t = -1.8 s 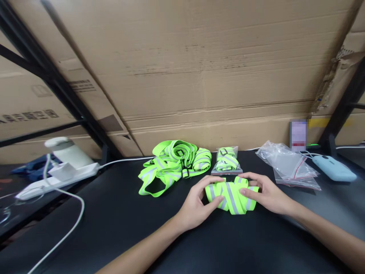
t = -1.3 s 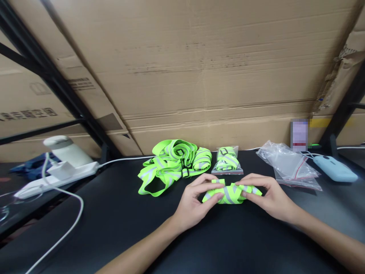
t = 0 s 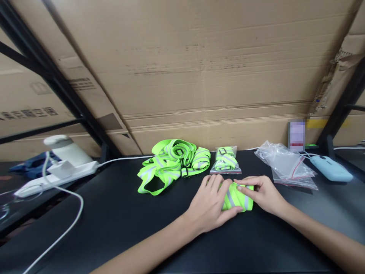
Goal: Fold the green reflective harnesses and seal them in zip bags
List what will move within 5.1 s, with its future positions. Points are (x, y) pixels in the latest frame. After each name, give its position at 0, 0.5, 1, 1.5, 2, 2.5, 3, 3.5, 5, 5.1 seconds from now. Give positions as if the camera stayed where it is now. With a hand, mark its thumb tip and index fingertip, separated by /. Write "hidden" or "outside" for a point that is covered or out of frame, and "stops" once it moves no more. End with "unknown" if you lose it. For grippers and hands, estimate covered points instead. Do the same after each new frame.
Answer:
green reflective harness: (235, 197) (239, 198) (241, 203) (244, 211) (243, 213) (242, 213) (232, 191) (229, 183) (233, 187) (233, 188)
clear zip bag: (277, 157) (277, 157) (272, 156) (257, 162) (242, 164) (243, 164) (251, 166) (253, 165) (253, 186) (254, 186)
left hand: (241, 206)/(233, 184) (245, 206)/(239, 184) (244, 212)/(239, 187) (247, 228)/(244, 195) (244, 242)/(241, 196) (243, 239)/(240, 196) (236, 204)/(229, 180) (233, 194)/(224, 176) (236, 203)/(233, 177) (233, 204)/(230, 180)
right hand: (237, 188)/(232, 182) (252, 170)/(251, 171) (268, 164)/(268, 170) (266, 149)/(267, 153) (249, 179)/(246, 166) (248, 179)/(245, 174) (248, 178)/(244, 179) (246, 185)/(238, 184) (239, 201)/(233, 172) (239, 201)/(232, 172)

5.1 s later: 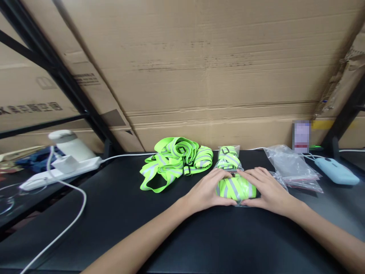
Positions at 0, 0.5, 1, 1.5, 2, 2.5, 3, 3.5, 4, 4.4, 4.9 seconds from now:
green reflective harness: (237, 187) (239, 190) (240, 198) (248, 195) (244, 190) (247, 195) (244, 213) (245, 212) (242, 213) (245, 220) (245, 230)
clear zip bag: (259, 186) (260, 189) (259, 193) (253, 192) (242, 190) (247, 195) (245, 211) (246, 211) (243, 211) (246, 219) (246, 228)
left hand: (237, 204)/(234, 179) (241, 200)/(238, 183) (229, 203)/(233, 186) (236, 197)/(233, 180) (237, 188)/(232, 188) (233, 175)/(227, 167) (228, 169)/(231, 175) (228, 173)/(227, 179) (226, 174)/(223, 177) (231, 179)/(226, 186) (236, 183)/(231, 191)
right hand: (243, 201)/(236, 172) (239, 210)/(233, 174) (239, 221)/(233, 179) (235, 209)/(229, 182) (242, 207)/(235, 171) (252, 164)/(247, 164) (249, 169)/(245, 179) (250, 172)/(250, 179) (251, 172)/(251, 181) (246, 177)/(245, 185) (246, 183)/(249, 191)

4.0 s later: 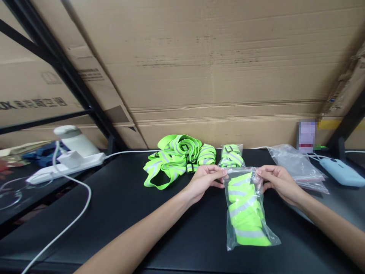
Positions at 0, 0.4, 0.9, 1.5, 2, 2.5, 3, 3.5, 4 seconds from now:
green reflective harness: (246, 211) (249, 218) (249, 228) (249, 233) (250, 235) (247, 232) (245, 229) (248, 213) (259, 175)
clear zip bag: (248, 209) (250, 217) (250, 226) (250, 230) (251, 232) (248, 230) (247, 226) (249, 212) (261, 174)
left hand: (230, 171)/(227, 175) (235, 177)/(230, 184) (241, 181)/(235, 189) (244, 186)/(239, 191) (246, 191)/(243, 194) (245, 186)/(240, 191) (241, 179)/(235, 187) (232, 171)/(223, 182) (225, 167)/(224, 175)
right hand: (255, 171)/(255, 179) (250, 175)/(249, 184) (250, 181)/(253, 190) (247, 188)/(252, 194) (244, 193)/(246, 197) (246, 187)/(247, 197) (248, 177)/(248, 195) (248, 190)/(241, 193) (260, 166)/(255, 168)

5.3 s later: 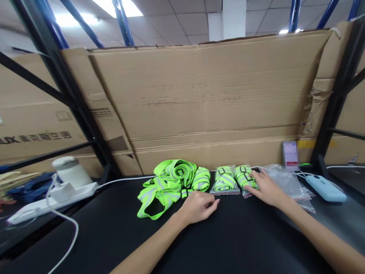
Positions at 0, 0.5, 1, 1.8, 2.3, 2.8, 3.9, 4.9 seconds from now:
green reflective harness: (245, 178) (251, 180) (248, 176) (237, 179) stops
clear zip bag: (246, 181) (253, 183) (250, 179) (236, 182) stops
green reflective harness: (201, 180) (201, 180) (201, 180) (201, 180) (202, 177) (216, 184) (227, 126) (212, 168)
left hand: (217, 199)/(208, 209) (213, 190)/(204, 200) (214, 189)/(206, 199) (211, 200)/(205, 204) (204, 185)/(205, 173) (201, 181)/(204, 185) (171, 167)/(182, 180) (206, 197)/(208, 194)
right hand: (246, 184)/(247, 177) (246, 186)/(244, 175) (245, 186)/(243, 173) (266, 171)/(267, 169) (219, 212)/(213, 209) (227, 194)/(229, 179) (233, 72)/(236, 68) unknown

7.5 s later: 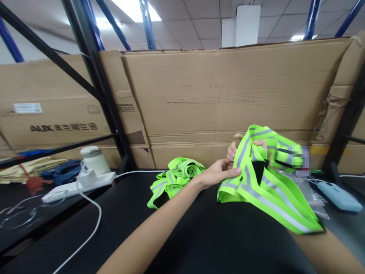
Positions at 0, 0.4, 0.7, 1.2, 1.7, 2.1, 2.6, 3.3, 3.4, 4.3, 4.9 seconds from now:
green reflective harness: (262, 175) (253, 169) (247, 166) (246, 202) (235, 209) (232, 208) (229, 214) (229, 211) (230, 212) (226, 223) (227, 223)
left hand: (243, 168)/(242, 166) (239, 162)/(247, 160) (242, 171)/(271, 204) (242, 225)/(236, 227) (203, 235)/(208, 214) (188, 216)/(189, 207) (181, 215)/(182, 203) (181, 221)/(181, 209) (180, 221)/(180, 210) (169, 239)/(185, 206) (198, 220)/(200, 218)

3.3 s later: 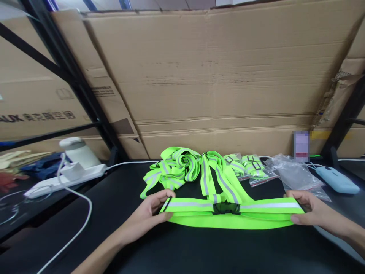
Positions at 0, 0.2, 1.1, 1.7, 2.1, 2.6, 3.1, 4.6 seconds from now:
green reflective harness: (226, 200) (226, 202) (222, 213) (223, 214) (230, 206) (229, 202) (228, 203) (228, 205)
left hand: (174, 213)/(174, 200) (173, 213)/(173, 202) (160, 234)/(178, 197) (191, 213)/(193, 211) (238, 204)/(236, 201) (246, 223)/(246, 220) (233, 191)/(231, 192) (212, 237)/(220, 224)
right hand: (290, 219)/(295, 212) (298, 224)/(300, 215) (311, 251)/(283, 214) (287, 226)/(286, 225) (271, 207)/(274, 209) (258, 208)/(256, 206) (224, 225)/(215, 225) (250, 241)/(239, 217)

